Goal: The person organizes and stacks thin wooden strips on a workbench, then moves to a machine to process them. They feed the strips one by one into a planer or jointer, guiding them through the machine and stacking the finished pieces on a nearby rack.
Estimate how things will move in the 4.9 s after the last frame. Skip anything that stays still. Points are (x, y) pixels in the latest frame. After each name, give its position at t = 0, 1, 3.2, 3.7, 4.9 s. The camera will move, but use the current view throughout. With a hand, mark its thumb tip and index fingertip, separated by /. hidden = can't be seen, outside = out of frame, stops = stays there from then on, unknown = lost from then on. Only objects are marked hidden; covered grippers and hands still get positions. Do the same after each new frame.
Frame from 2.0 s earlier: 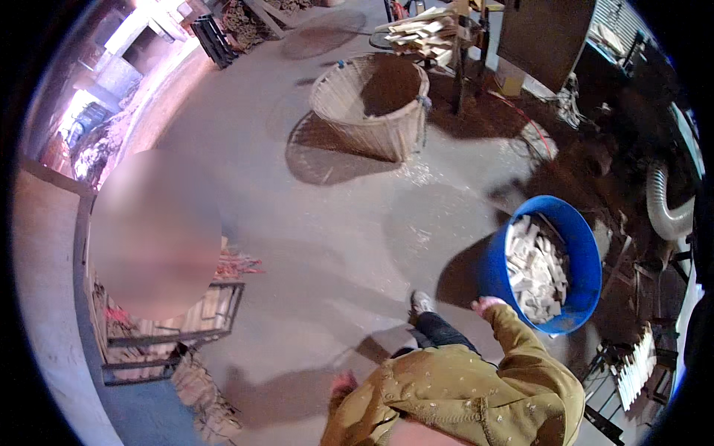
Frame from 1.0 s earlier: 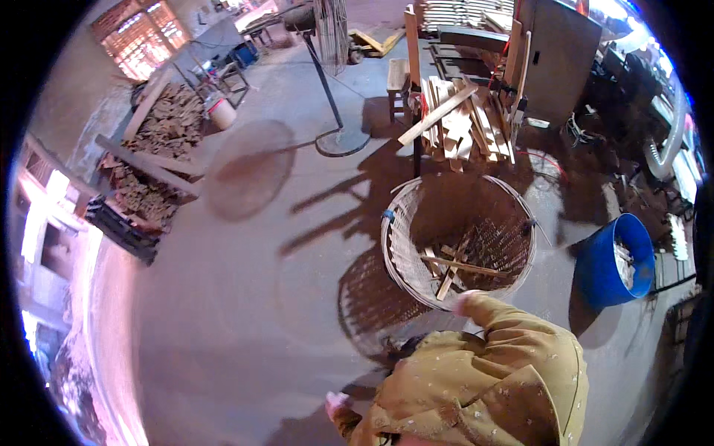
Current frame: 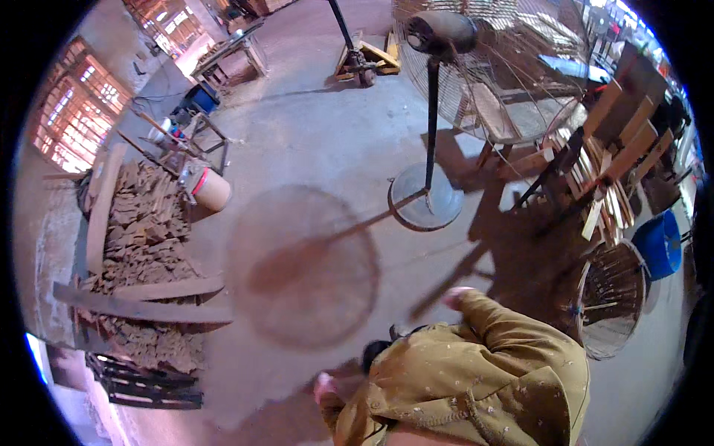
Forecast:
pale wooden strip: hidden hidden (545, 31) (586, 36) (614, 83)
left hand: (329, 388)/(328, 389) (287, 134)/(284, 138) (551, 32)/(549, 39) (582, 37)/(587, 41) (562, 33)/(562, 32)
right hand: (448, 312)/(447, 309) (347, 114)/(353, 119) (570, 66)/(574, 72) (587, 52)/(595, 55) (592, 70)/(601, 72)

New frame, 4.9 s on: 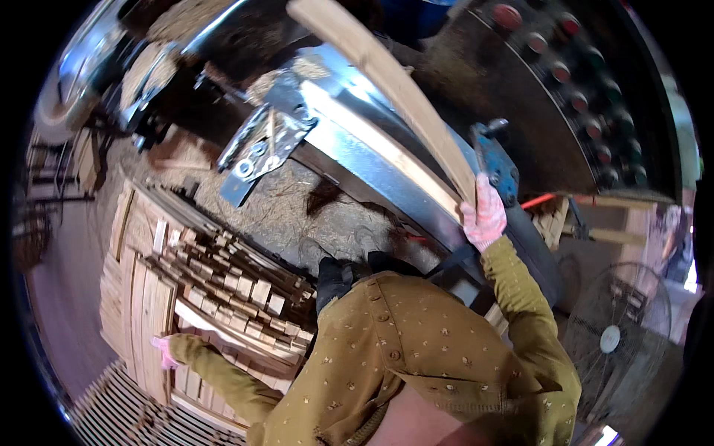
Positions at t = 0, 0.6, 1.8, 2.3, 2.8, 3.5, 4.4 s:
pale wooden strip: (396, 91) (455, 175) (422, 167) (324, 86) hidden hidden hidden
pale wooden strip: (163, 340) (175, 352) (194, 353) (75, 335) (444, 173) (374, 115) (351, 75)
pale wooden strip: hidden hidden hidden hidden (158, 359) (160, 336) (277, 66)
left hand: (144, 321)/(137, 321) (414, 144)/(367, 131) (180, 368)/(188, 377) (81, 242)/(68, 213) (419, 200)/(407, 186) (143, 331)/(153, 337) (357, 90)/(305, 88)
right hand: (462, 202)/(482, 174) (490, 281)/(505, 263) (481, 248)/(491, 228) (350, 131)/(352, 100) (494, 248)/(505, 227) (442, 210)/(454, 181) (385, 180)/(399, 140)

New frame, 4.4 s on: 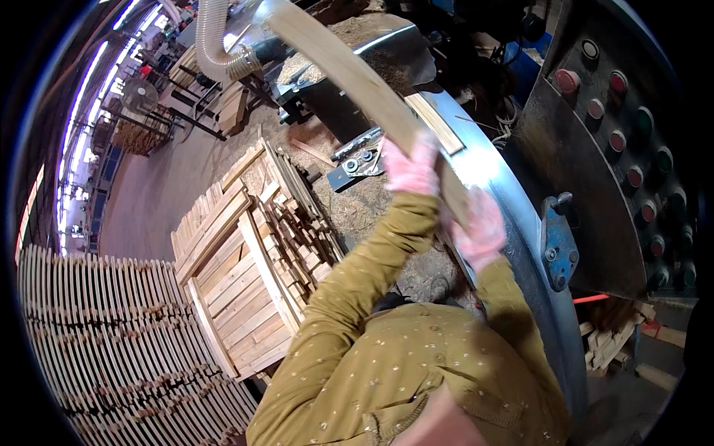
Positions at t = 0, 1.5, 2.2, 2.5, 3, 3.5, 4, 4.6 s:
pale wooden strip: (374, 100) (439, 151) (400, 110) hidden hidden hidden hidden hidden
pale wooden strip: (214, 240) (204, 241) (512, 260) (459, 95) (465, 178) (440, 150) (419, 121) hidden
pale wooden strip: hidden hidden (204, 237) (204, 237) (215, 240) (203, 247) (428, 169) (429, 86)
pale wooden strip: (268, 273) (268, 273) (268, 273) (268, 273) (268, 273) (268, 273) (268, 273) (244, 248)
left hand: (433, 134)/(402, 124) (191, 241)/(187, 238) (456, 241)/(459, 230) (274, 209)/(277, 210) (206, 233)/(208, 237) (185, 244)/(191, 243) (463, 205)/(449, 194) (287, 249)/(257, 254)
right hand: (452, 223)/(471, 191) (488, 214)/(490, 196) (529, 349)/(546, 333) (494, 214)/(511, 193) (501, 284)/(518, 259) (488, 212)/(491, 192) (489, 271)/(505, 247) (469, 180)/(483, 157)

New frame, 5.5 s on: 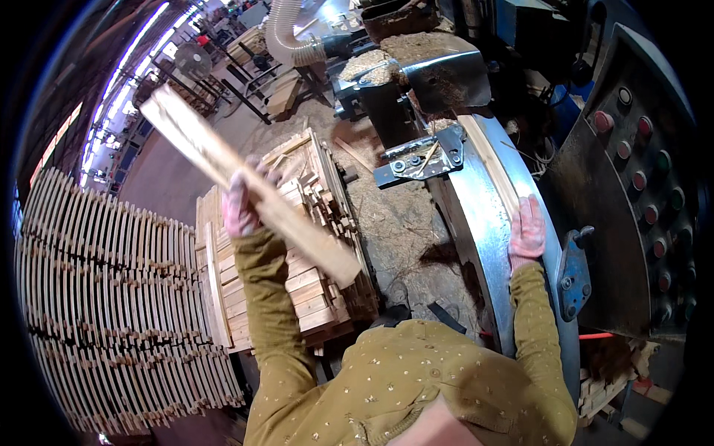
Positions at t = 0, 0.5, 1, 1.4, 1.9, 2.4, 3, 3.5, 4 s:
pale wooden strip: (251, 184) (503, 225) (487, 104) (482, 169) (493, 169) (475, 143) hidden hidden hidden
pale wooden strip: (216, 285) (216, 285) (216, 285) (215, 264) (201, 250) (451, 158) (513, 107) (507, 205) (487, 160)
pale wooden strip: hidden hidden hidden hidden hidden (276, 331) (276, 331) (291, 340) (243, 289)
left hand: (244, 172)/(255, 159) (511, 262)/(506, 248) (290, 228)/(283, 222) (226, 284)/(213, 287) (196, 247)/(204, 243) (484, 190)/(476, 183) (345, 276)/(334, 268) (279, 328)/(287, 339) (211, 270)/(218, 272)
right hand: (521, 215)/(527, 200) (519, 338)/(544, 318) (515, 205)/(535, 187) (511, 282)/(529, 259) (526, 241)/(539, 223) (491, 272)/(508, 248) (517, 210)/(538, 191) (526, 312)/(545, 292) (513, 209)/(519, 194)

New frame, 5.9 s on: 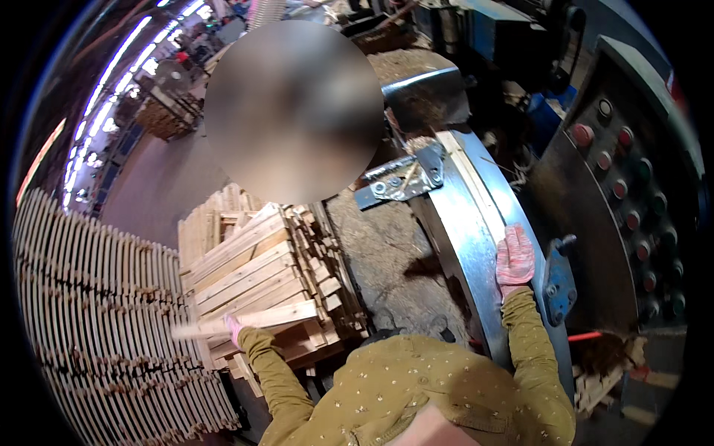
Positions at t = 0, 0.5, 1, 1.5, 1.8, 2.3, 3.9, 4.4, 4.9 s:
pale wooden strip: (475, 185) (448, 161) hidden hidden hidden hidden hidden hidden hidden
pale wooden strip: (245, 321) (415, 166) (495, 157) (465, 169) (500, 272) (470, 165) hidden hidden hidden
pale wooden strip: hidden (260, 339) (260, 339) (266, 339) (264, 341) (254, 178) (485, 189) (459, 159) hidden
pale wooden strip: hidden hidden hidden hidden hidden hidden (256, 279) (418, 138) (491, 159)
left hand: (226, 313)/(237, 318) (441, 180)/(425, 180) (358, 269)/(347, 259) (252, 330)/(263, 341) (249, 331)/(259, 337) (258, 182)/(254, 177) (239, 278)/(247, 285) (461, 174)/(445, 170) (388, 248)/(387, 241)
right hand: (502, 245)/(508, 230) (459, 256)/(474, 229) (506, 266)/(523, 245) (491, 265)/(506, 244) (509, 354)/(521, 340) (464, 209)/(473, 190) (505, 255)/(513, 239) (470, 251)/(487, 224) (506, 269)/(524, 251)

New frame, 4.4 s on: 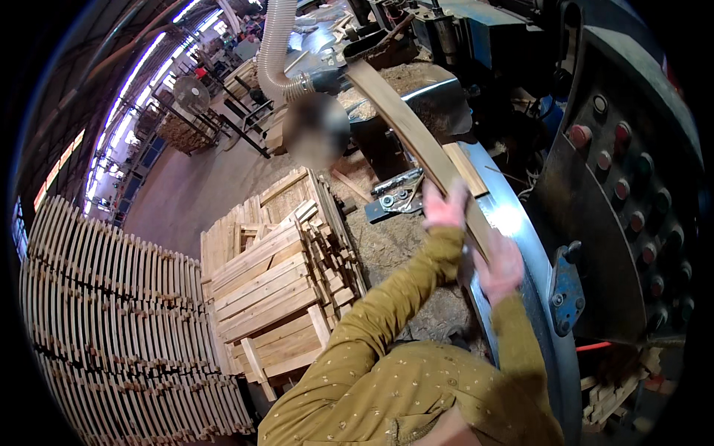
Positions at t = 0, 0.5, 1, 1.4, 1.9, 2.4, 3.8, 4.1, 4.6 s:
pale wooden strip: (424, 151) (498, 169) (469, 190) (484, 216) (474, 180) hidden hidden hidden hidden
pale wooden strip: (270, 316) (270, 316) (277, 322) (277, 303) (349, 129) (512, 213) (462, 183) hidden hidden
pale wooden strip: hidden hidden hidden hidden (264, 297) (264, 297) (287, 147) (486, 231) (519, 158)
left hand: (466, 184)/(452, 181) (398, 257)/(399, 250) (264, 312)/(276, 318) (261, 295)/(271, 306) (396, 165)/(383, 159) (466, 266)/(465, 255) (331, 185)/(326, 181) (490, 264)/(488, 258) (353, 258)/(350, 252)
right hand: (478, 261)/(494, 234) (514, 280)/(532, 261) (500, 284)/(516, 264) (520, 304)/(530, 288) (455, 253)/(472, 219) (520, 320)/(540, 304) (468, 235)/(475, 212) (511, 341)/(529, 322) (519, 269)/(537, 251)

